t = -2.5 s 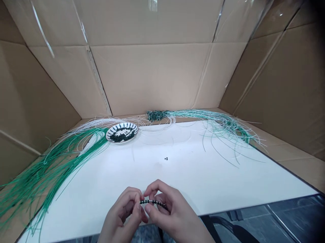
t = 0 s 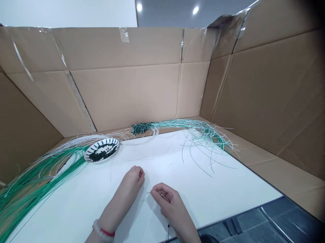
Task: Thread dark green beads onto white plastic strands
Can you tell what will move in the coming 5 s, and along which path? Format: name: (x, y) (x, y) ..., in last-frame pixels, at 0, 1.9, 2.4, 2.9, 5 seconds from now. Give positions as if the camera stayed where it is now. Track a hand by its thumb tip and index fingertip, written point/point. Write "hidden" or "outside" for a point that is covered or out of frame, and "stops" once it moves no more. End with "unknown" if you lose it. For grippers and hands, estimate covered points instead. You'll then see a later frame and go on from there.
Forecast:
beaded plastic strand: (162, 194) hidden (110, 242) outside hidden
dark green beads: hidden (78, 239) (84, 240) (91, 236) hidden
left hand: (149, 173)/(146, 177) (77, 232)/(88, 237) (83, 232)/outside (85, 234)/(98, 235) unknown

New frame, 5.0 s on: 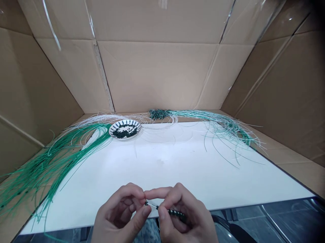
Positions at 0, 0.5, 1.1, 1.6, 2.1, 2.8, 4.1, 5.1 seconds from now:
beaded plastic strand: hidden hidden (174, 206) (175, 205) (172, 201) stops
dark green beads: hidden hidden (149, 205) (151, 205) (150, 201) (152, 200) stops

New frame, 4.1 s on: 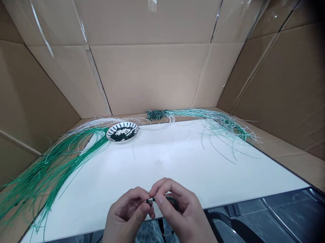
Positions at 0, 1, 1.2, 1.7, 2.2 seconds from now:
beaded plastic strand: (170, 200) (169, 200) (169, 201) (165, 198) (164, 195)
dark green beads: (150, 201) (150, 200) (151, 199) (149, 194) hidden
left hand: (152, 200)/(149, 203) (153, 198)/(149, 203) (155, 200)/(150, 200) (152, 193)/(147, 188) (151, 190)/(149, 195)
right hand: (149, 192)/(156, 206) (147, 196)/(156, 206) (146, 197)/(158, 208) (151, 190)/(155, 202) (146, 191)/(152, 196)

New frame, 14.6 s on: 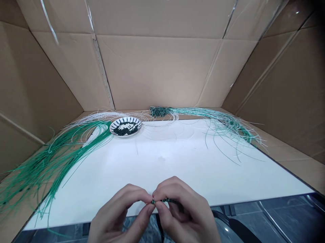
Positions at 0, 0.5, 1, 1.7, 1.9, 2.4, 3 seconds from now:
beaded plastic strand: (166, 200) (162, 192) (162, 191) (161, 194) (160, 194) (162, 192) (162, 189)
right hand: (155, 202)/(151, 203) (152, 197)/(146, 192) (153, 198)/(151, 197) (153, 202)/(147, 201) (149, 202)/(143, 198) (148, 195)/(155, 197) (152, 187)/(153, 189)

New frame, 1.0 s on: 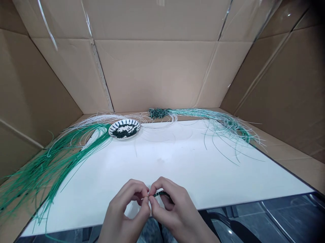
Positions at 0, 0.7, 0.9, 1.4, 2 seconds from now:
left hand: (149, 194)/(149, 204) (146, 189)/(146, 205) (147, 188)/(147, 201) (145, 185)/(147, 198) (151, 186)/(149, 193)
right hand: (151, 201)/(149, 199) (151, 205)/(146, 205) (147, 205)/(142, 201) (147, 198)/(153, 200) (150, 190)/(151, 192)

